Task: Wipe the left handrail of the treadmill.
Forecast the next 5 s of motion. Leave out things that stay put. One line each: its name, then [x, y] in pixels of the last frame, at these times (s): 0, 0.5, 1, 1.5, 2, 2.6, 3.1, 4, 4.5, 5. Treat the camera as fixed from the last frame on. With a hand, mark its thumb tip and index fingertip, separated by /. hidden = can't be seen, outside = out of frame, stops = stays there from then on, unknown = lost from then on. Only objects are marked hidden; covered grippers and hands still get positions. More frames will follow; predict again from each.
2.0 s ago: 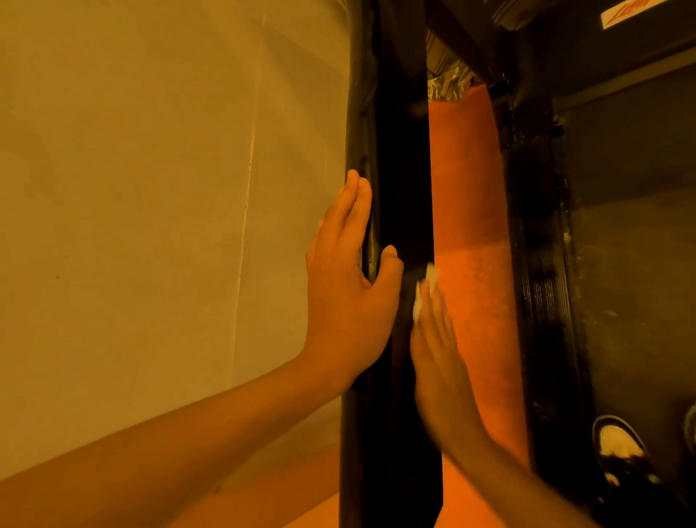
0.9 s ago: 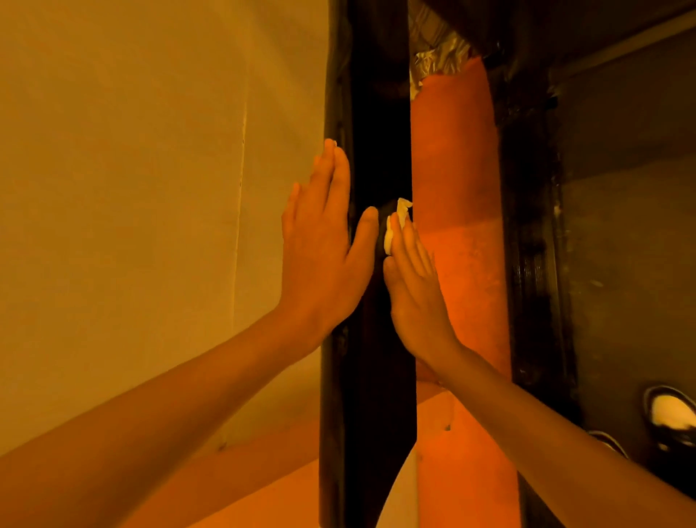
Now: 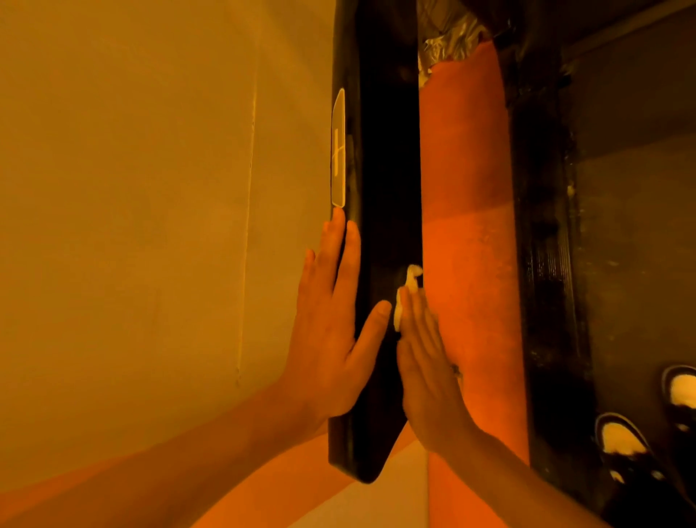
small white wipe: [408, 290] [406, 304] [407, 290] [405, 240] [387, 172] [377, 259] [378, 235] [395, 132] [405, 187] [406, 246]
left hand: [382, 292]/[348, 227] [380, 292]/[346, 229] [370, 292]/[346, 239] [369, 294]/[348, 242] [365, 292]/[344, 240] [358, 286]/[345, 242] [351, 293]/[343, 241] [356, 295]/[342, 238] stops
right hand: [402, 335]/[399, 285] [386, 356]/[396, 302] [388, 342]/[394, 290] [396, 285]/[400, 241] [380, 216]/[386, 166] [366, 316]/[366, 259] [373, 284]/[371, 230] [393, 158]/[395, 121] [401, 214]/[402, 173] [396, 280]/[397, 232]

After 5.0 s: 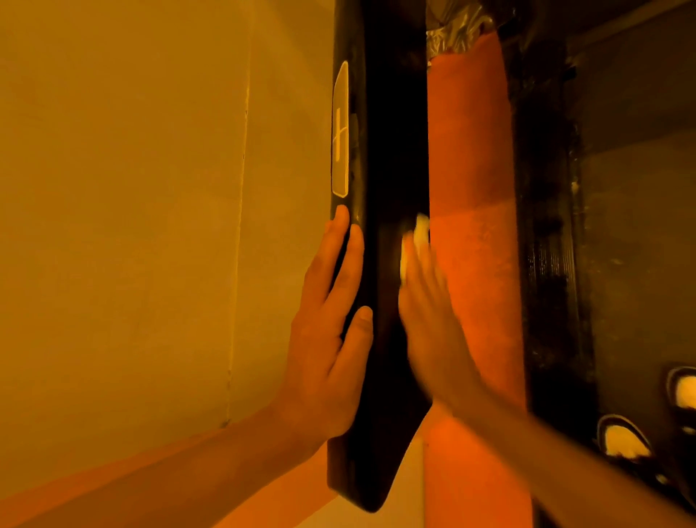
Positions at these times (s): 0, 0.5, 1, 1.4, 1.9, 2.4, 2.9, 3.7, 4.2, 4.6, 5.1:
small white wipe: [415, 240] [417, 341] [418, 262] [418, 408] [400, 450] [387, 487] [386, 483] [421, 253] [419, 230] [412, 244] [401, 264]
left hand: [361, 295]/[347, 230] [358, 290]/[349, 231] [364, 316]/[338, 249] [353, 376]/[337, 311] [346, 374]/[337, 311] [343, 374]/[338, 308] [334, 372]/[337, 307] [356, 375]/[338, 310] [358, 377]/[337, 311] unknown
right hand: [404, 277]/[405, 223] [401, 386]/[403, 332] [410, 302]/[415, 256] [402, 455]/[408, 397] [387, 511]/[392, 451] outside/[375, 479] outside/[371, 476] [424, 304]/[421, 250] [415, 289]/[416, 231] unknown

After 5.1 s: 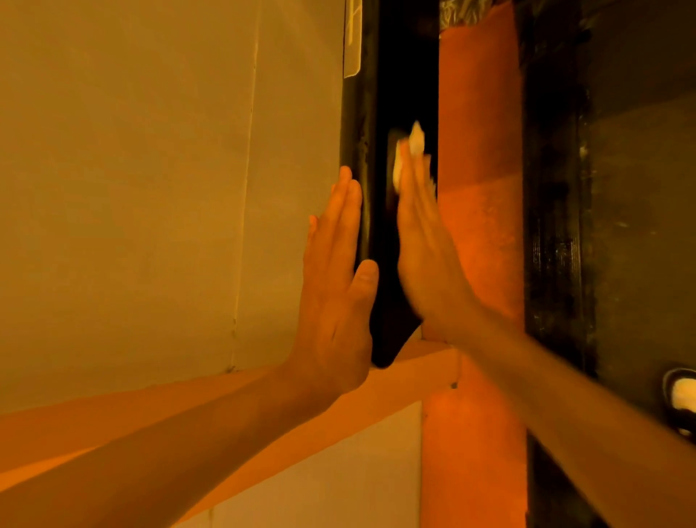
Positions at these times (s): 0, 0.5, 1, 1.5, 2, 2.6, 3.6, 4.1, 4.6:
small white wipe: [410, 149] [430, 175] [409, 192] [330, 169] [343, 100] [335, 87] [326, 110] [325, 96] [324, 83]
left hand: [368, 245]/[350, 191] [364, 254]/[349, 191] [365, 252]/[344, 189] [380, 242]/[330, 204] [390, 236]/[326, 204] [410, 240]/[326, 199] [390, 237]/[340, 182] unknown
right hand: [403, 189]/[409, 141] [421, 208]/[424, 173] [406, 251]/[405, 201] [356, 196]/[336, 170] [347, 111]/[337, 90] [304, 104]/[343, 96] [315, 120]/[332, 107] unknown

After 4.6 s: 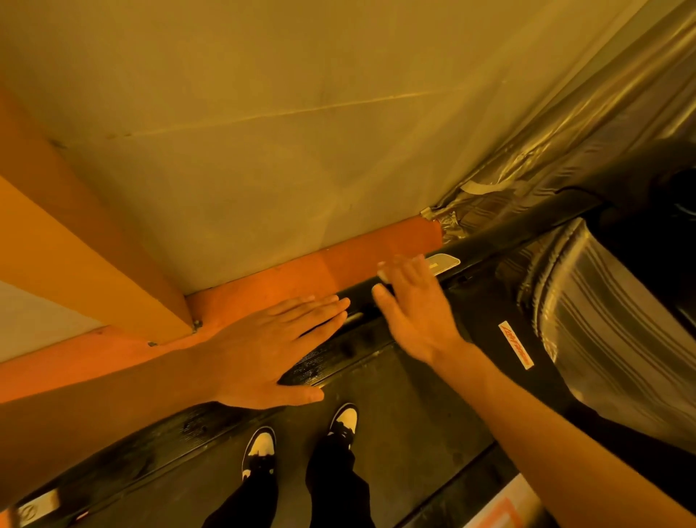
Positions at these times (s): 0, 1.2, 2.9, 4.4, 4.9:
small white wipe: [387, 273] [398, 280] [485, 234] [533, 207] [533, 210]
left hand: [328, 387]/[347, 309] [328, 363]/[345, 308] [428, 313]/[443, 261] [442, 307]/[448, 258] [441, 308]/[450, 259]
right hand: [375, 277]/[384, 261] [385, 319]/[405, 271] [476, 270]/[481, 231] [529, 215]/[523, 210] [531, 218]/[527, 212]

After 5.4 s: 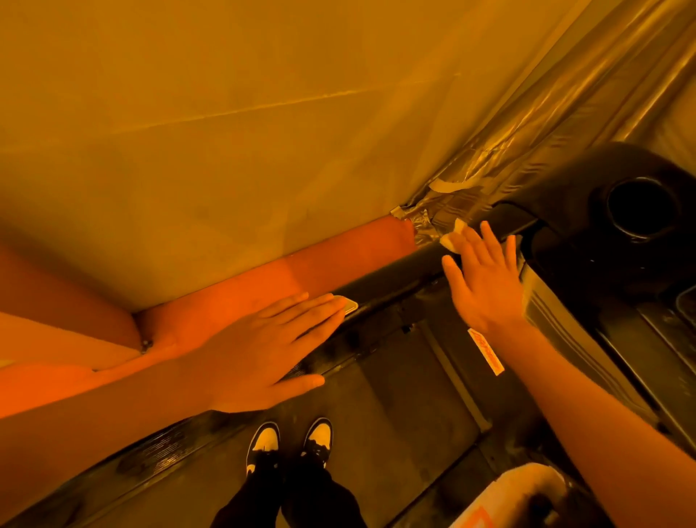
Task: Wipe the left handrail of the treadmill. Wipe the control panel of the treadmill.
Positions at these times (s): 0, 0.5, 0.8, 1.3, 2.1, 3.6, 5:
small white wipe: [454, 236] [464, 232] [469, 229] [494, 202] [457, 217] outside [658, 264]
left hand: [326, 369]/[341, 304] [331, 370]/[345, 304] [406, 322]/[409, 267] [426, 315]/[427, 260] [427, 313]/[425, 262] [548, 266]/[560, 211] [542, 266]/[556, 216]
right hand: [447, 254]/[456, 236] [442, 257]/[463, 232] [441, 263]/[453, 231] [461, 221]/[474, 207] [450, 241]/[444, 227] [647, 250]/[674, 246] [605, 290]/[659, 267]

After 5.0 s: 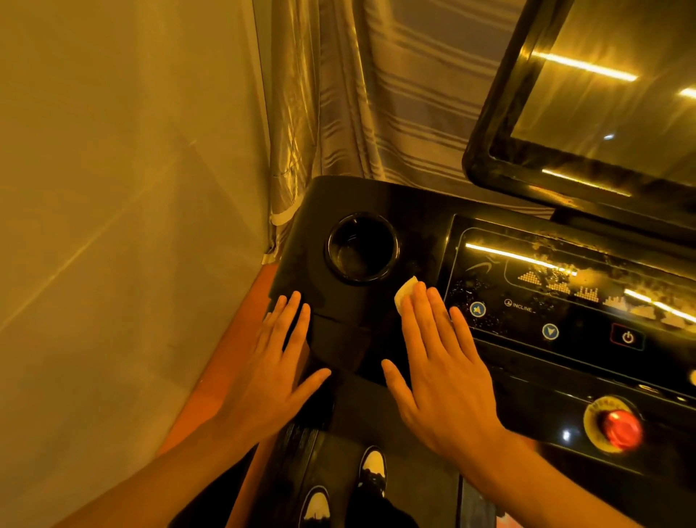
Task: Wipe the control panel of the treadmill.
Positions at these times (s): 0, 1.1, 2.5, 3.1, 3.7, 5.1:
small white wipe: [408, 293] [423, 208] [409, 208] [384, 190] [392, 199] [291, 186]
right hand: [386, 353]/[411, 293] [374, 267]/[414, 212] [382, 268]/[398, 215] [393, 244]/[380, 199] [413, 259]/[390, 214] [288, 187]/[288, 190]

